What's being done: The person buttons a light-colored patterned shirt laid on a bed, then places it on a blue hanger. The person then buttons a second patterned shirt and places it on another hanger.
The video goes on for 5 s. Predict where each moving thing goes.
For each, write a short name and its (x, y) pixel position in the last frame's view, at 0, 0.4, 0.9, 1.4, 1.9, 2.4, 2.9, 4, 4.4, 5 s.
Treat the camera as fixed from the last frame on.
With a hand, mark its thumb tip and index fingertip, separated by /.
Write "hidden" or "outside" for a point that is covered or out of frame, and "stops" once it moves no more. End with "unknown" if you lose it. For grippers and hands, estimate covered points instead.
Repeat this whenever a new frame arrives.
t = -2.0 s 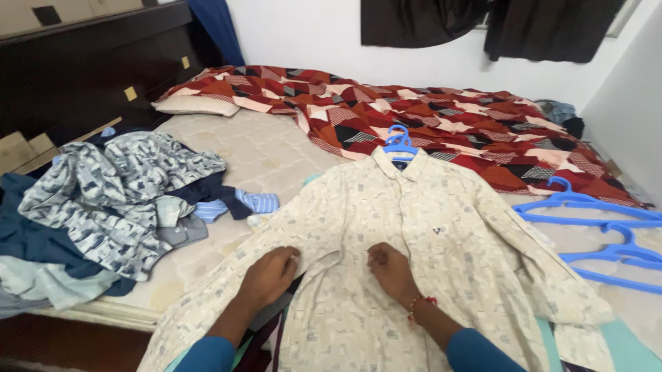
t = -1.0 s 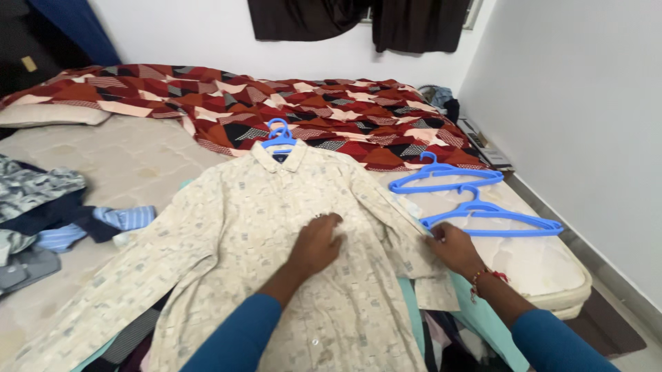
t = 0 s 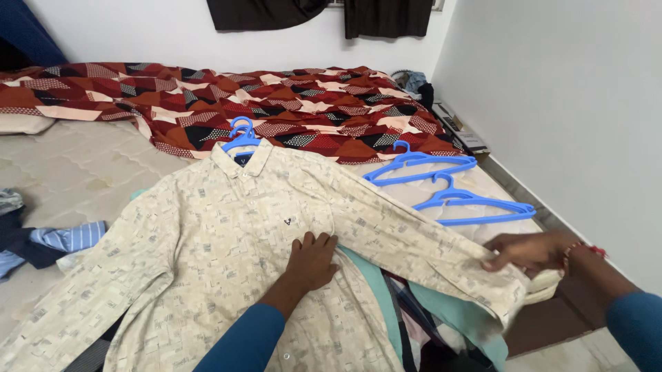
cream patterned shirt: (254, 248) (255, 253) (261, 248) (261, 246) (261, 250) (255, 257) (260, 264) (255, 276) stops
left hand: (336, 269)/(334, 238) (334, 258)/(325, 250) (320, 256)/(330, 231) (357, 212)/(352, 209) (357, 232)/(357, 217) (318, 255)/(321, 241) (181, 306)/(170, 299) (98, 339)/(90, 355) outside outside/(88, 371)
right hand: (485, 267)/(485, 257) (500, 303)/(520, 313) (478, 286)/(480, 284) (485, 297)/(490, 298) (494, 325)/(497, 320) (412, 274)/(417, 272) (361, 279)/(366, 294) (382, 281)/(389, 291) (398, 352)/(402, 346) (419, 324)/(426, 318)

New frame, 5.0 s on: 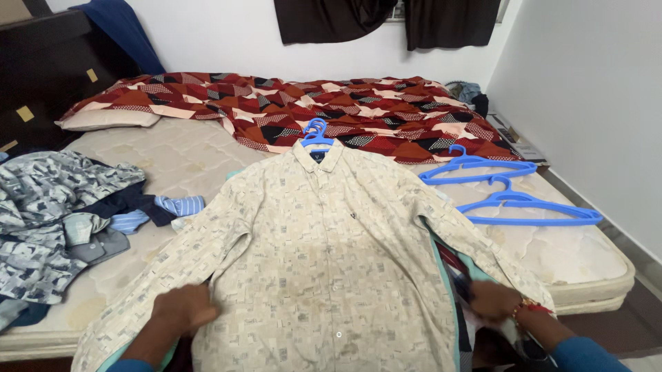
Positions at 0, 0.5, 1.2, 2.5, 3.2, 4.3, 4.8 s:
cream patterned shirt: (328, 248) (326, 245) (325, 234) (237, 195) stops
grey and navy patterned shirt: (47, 202) (47, 202) (47, 202) (47, 202) (47, 202) outside (8, 196)
left hand: (217, 308)/(203, 305) (261, 251)/(264, 223) (239, 224)/(222, 223) (175, 203)/(164, 176) (24, 247)/outside outside (87, 270)/(98, 260)
right hand: (472, 304)/(478, 301) (417, 235)/(427, 234) (417, 205)/(418, 190) (331, 179)/(340, 145) (132, 229)/(138, 167) (108, 237)/(101, 207) (79, 217)/(78, 230)

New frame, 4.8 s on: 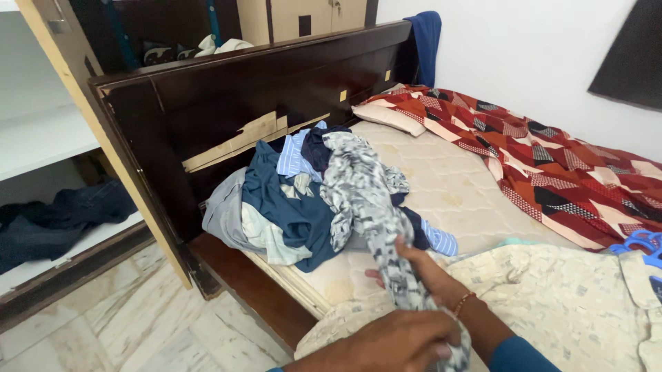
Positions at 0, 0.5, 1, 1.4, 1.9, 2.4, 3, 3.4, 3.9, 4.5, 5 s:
grey and navy patterned shirt: (364, 196) (375, 192) (389, 230) (457, 257) (567, 271) outside outside outside outside outside outside
left hand: (444, 352)/(451, 343) (365, 203)/(337, 191) (380, 231)/(367, 212) (438, 254)/(430, 242) (476, 229)/(460, 209) (653, 364)/outside outside outside outside outside outside
right hand: (397, 240)/(382, 245) (410, 278)/(399, 280) (450, 290)/(435, 288) (491, 239)/(473, 235) outside outside outside outside outside outside unknown

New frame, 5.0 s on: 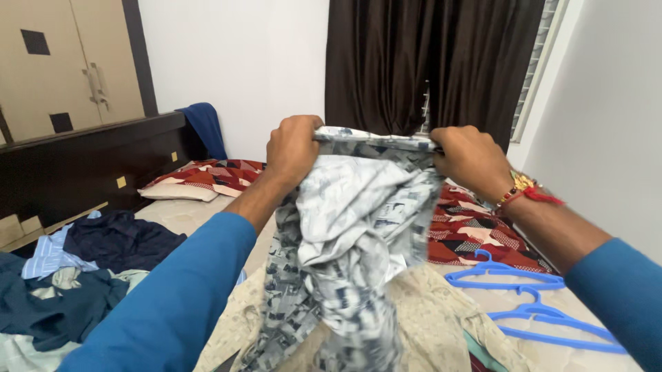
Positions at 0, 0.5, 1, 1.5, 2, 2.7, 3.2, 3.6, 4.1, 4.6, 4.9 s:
grey and navy patterned shirt: (352, 243) (351, 246) (364, 245) (359, 261) (352, 285) (355, 314) (356, 332) (356, 339) (361, 359) stops
left hand: (308, 138)/(319, 131) (289, 132)/(295, 130) (247, 125)/(260, 111) (252, 145)/(255, 151) (249, 183)/(259, 189) (308, 232)/(301, 218) (328, 274)/(331, 267) (333, 273)/(326, 245) (342, 270)/(324, 232) (381, 272)/(363, 232) (419, 272)/(406, 230)
right hand: (440, 160)/(435, 150) (429, 151)/(443, 143) (483, 153)/(473, 146) (488, 160)/(474, 177) (468, 196)/(470, 208) (402, 236)/(401, 233) (399, 267)/(403, 262) (391, 278)/(393, 255) (403, 280)/(407, 252) (437, 281)/(446, 251) (477, 284)/(491, 254)

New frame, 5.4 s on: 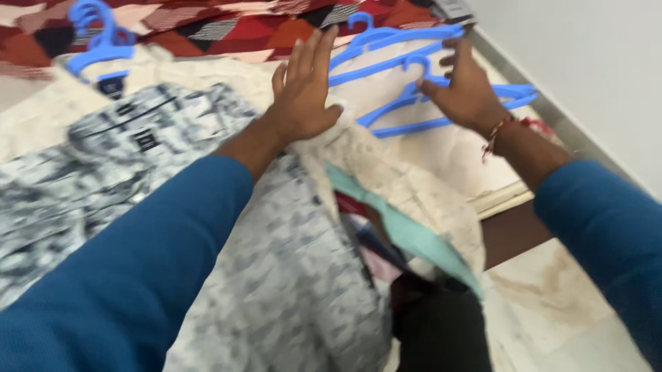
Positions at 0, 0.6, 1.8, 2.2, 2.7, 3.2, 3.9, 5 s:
grey and navy patterned shirt: (259, 258) (259, 258) (259, 258) (259, 258) (259, 258) (145, 268) (130, 268) (142, 261)
blue plastic hanger: (429, 106) (423, 110) (431, 58) (311, 36) (194, 52) (224, 110) (257, 101) (244, 114)
left hand: (339, 112)/(330, 33) (367, 137)/(354, 100) (352, 101)/(335, 74) (188, 106)/(159, 60) outside (24, 240)/outside outside (48, 203)/(50, 197)
right hand: (421, 86)/(450, 43) (434, 127)/(429, 111) (427, 90)/(422, 85) (352, 82)/(349, 69) (223, 101)/(198, 85) (240, 153)/(220, 143) (275, 143)/(252, 134) (266, 161)/(239, 147)

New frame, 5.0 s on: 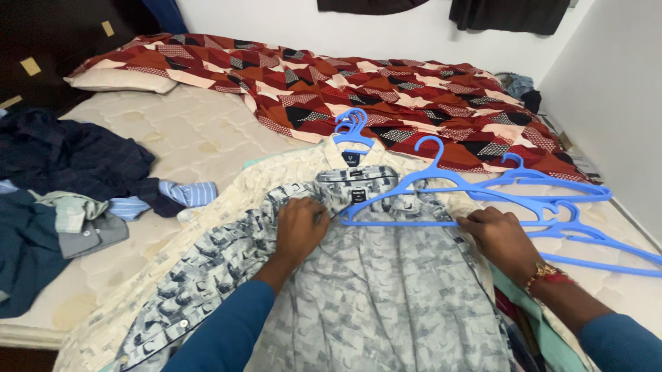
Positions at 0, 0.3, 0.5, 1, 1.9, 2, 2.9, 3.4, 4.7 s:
grey and navy patterned shirt: (346, 279) (348, 276) (345, 277) (339, 276) (341, 269) (342, 272) (355, 275) (360, 267) (355, 252)
blue plastic hanger: (440, 196) (411, 190) (391, 191) (369, 191) (360, 192) (361, 195) (349, 201) (350, 197) (354, 177)
left hand: (326, 216)/(324, 212) (327, 204)/(326, 201) (331, 205)/(329, 201) (320, 221)/(319, 218) (364, 229)/(374, 216) (368, 232)/(380, 220) (353, 232)/(357, 229) (352, 231)/(358, 226) (305, 184)/(310, 155)
right hand: (477, 239)/(458, 222) (444, 229)/(428, 216) (422, 227)/(407, 215) (395, 225)/(380, 214) (392, 237)/(391, 230) (401, 250)/(402, 245) (438, 209)/(442, 207) (428, 206)/(431, 202) (416, 178)/(414, 172)

